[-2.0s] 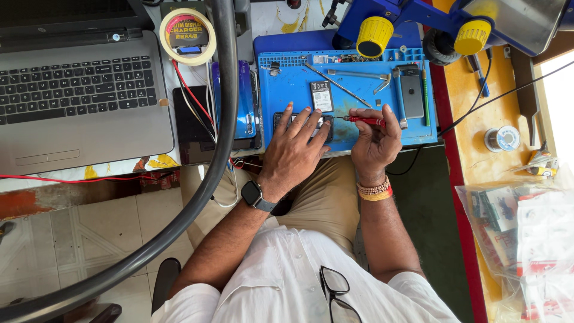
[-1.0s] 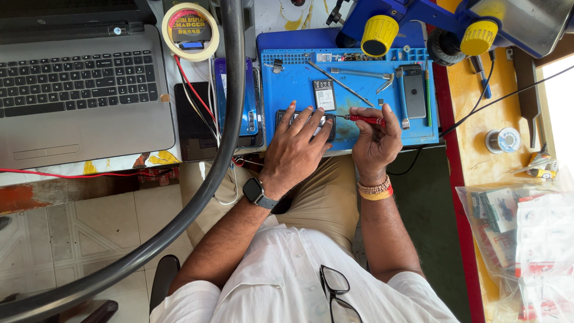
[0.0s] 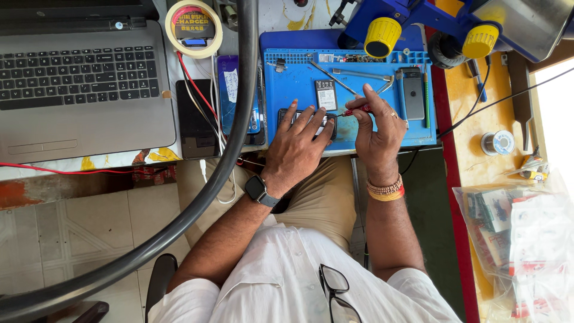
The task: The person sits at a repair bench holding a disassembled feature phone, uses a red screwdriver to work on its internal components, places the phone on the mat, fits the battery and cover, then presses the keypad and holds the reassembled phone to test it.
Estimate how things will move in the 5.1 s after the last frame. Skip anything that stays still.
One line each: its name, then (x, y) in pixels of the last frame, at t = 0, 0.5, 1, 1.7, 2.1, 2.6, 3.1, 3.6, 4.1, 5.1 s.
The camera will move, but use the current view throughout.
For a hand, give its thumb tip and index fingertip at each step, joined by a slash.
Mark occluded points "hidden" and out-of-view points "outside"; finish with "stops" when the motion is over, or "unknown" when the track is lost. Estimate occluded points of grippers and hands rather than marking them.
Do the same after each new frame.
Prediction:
red precision screwdriver: (357, 110) (358, 109) (357, 107) (357, 106) (356, 107) (353, 107) (354, 104) (351, 109) (349, 111) (392, 104)
right hand: (355, 105)/(364, 83) (354, 101)/(365, 81) (357, 103)/(368, 75) (344, 106)/(364, 79) (356, 102)/(365, 79) (355, 107)/(369, 75) (340, 108)/(358, 81) (331, 112)/(352, 84) (335, 107)/(353, 87) (390, 101)/(424, 88)

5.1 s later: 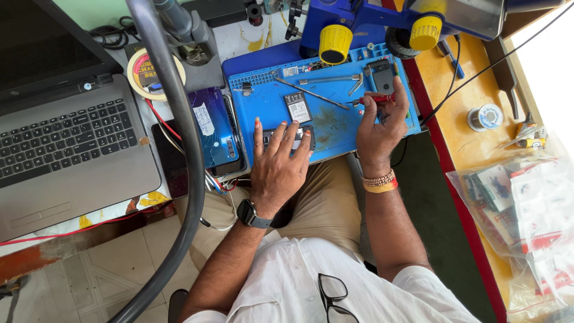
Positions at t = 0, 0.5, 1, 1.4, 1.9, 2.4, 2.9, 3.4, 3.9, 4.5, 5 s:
red precision screwdriver: (370, 100) (372, 99) (362, 116) (346, 128) (345, 129) (345, 129) (345, 130) (345, 130) (344, 130) (337, 134) (326, 132)
right hand: (369, 97)/(399, 78) (370, 96)/(401, 79) (359, 114)/(393, 94) (343, 128)/(369, 107) (341, 130)/(365, 108) (342, 130)/(365, 109) (340, 130)/(364, 109) (342, 130)/(364, 110) (341, 131)/(363, 111) (332, 133)/(350, 115) (316, 132)/(318, 117)

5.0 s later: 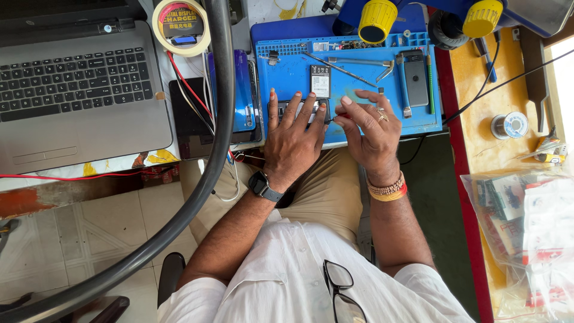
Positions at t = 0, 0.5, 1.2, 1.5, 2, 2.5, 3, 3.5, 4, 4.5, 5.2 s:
red precision screwdriver: (347, 116) (346, 112) (348, 115) (348, 112) (349, 114) (347, 115) (344, 114) (344, 114) (351, 116) (381, 117) (351, 101)
left hand: (325, 127)/(323, 108) (326, 125)/(324, 107) (329, 126)/(326, 108) (330, 127)/(326, 109) (325, 126)/(324, 108) (324, 127)/(324, 108) (325, 127)/(323, 109) (325, 127)/(323, 108) (323, 127)/(321, 109) (325, 132)/(326, 114) (304, 178)/(305, 170)
right hand: (336, 114)/(342, 97) (344, 110)/(352, 85) (341, 113)/(359, 88) (339, 111)/(360, 84) (335, 111)/(350, 89) (342, 111)/(350, 94) (341, 108)/(349, 85) (339, 109)/(351, 85) (337, 111)/(350, 90) (376, 106)/(390, 114) (348, 96)/(352, 96)

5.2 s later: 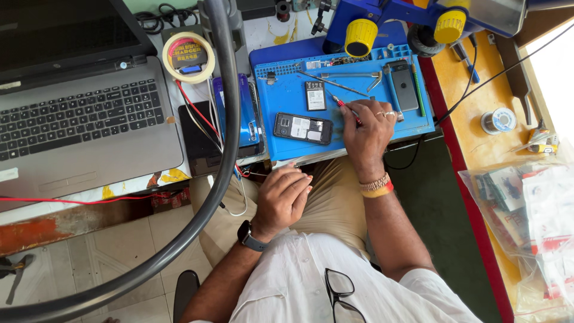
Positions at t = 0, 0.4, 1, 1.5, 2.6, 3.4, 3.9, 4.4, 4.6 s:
black feature phone with open back: (302, 128) (299, 129) (302, 129) (302, 129) (302, 129) (302, 129) (302, 129) (305, 130) (308, 143)
black-framed eyeglasses: (342, 299) (342, 299) (333, 312) (280, 229) (338, 221) hidden hidden hidden hidden
left hand: (309, 186)/(309, 179) (316, 211)/(321, 198) outside/(347, 312) (273, 239)/(297, 219) (295, 225)/(283, 219) outside (314, 223)/(310, 215) (298, 166)/(280, 140) (285, 154)/(279, 127)
right hand: (343, 107)/(347, 106) (306, 146)/(314, 113) (308, 159)/(313, 138) (326, 167)/(333, 152) (400, 203)/(395, 195) unknown

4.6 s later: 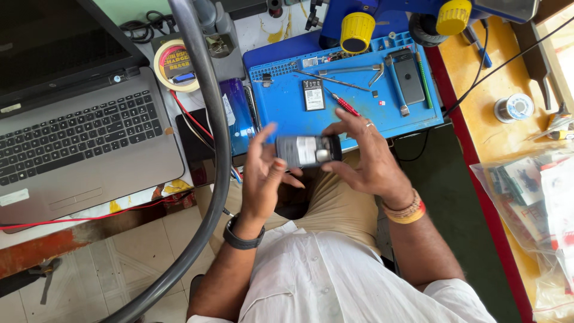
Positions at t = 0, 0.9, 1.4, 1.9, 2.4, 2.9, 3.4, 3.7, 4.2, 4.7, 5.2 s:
small dark memory card: (375, 94) (387, 99) hidden hidden hidden hidden hidden hidden hidden hidden hidden
left hand: (287, 159)/(280, 130) (311, 180)/(294, 148) (317, 180)/(296, 146) (323, 186)/(300, 146) stops
right hand: (323, 168)/(334, 112) (389, 90)/(393, 89) (327, 146)/(325, 143) (319, 148)/(314, 146) (320, 156)/(312, 149) (321, 154)/(313, 148) (320, 152)/(312, 147) (317, 149)/(313, 147) stops

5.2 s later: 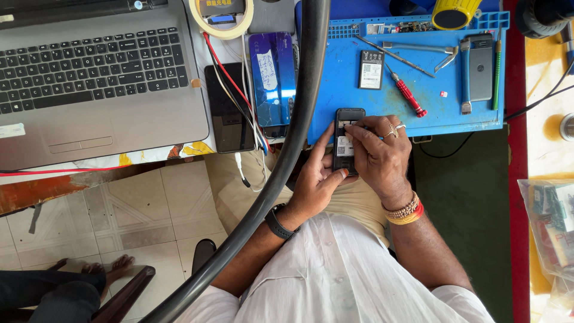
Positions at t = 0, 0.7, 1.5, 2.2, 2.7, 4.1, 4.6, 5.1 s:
small red and white SIM card: (443, 94) (443, 94) (437, 100) (426, 114) (367, 123) hidden hidden hidden
right hand: (352, 133)/(350, 126) (358, 124)/(366, 121) (434, 98)/(441, 94) (430, 114)/(427, 110) (375, 128)/(369, 120) (350, 135)/(345, 125) (345, 145)/(343, 125) (344, 142)/(344, 120)

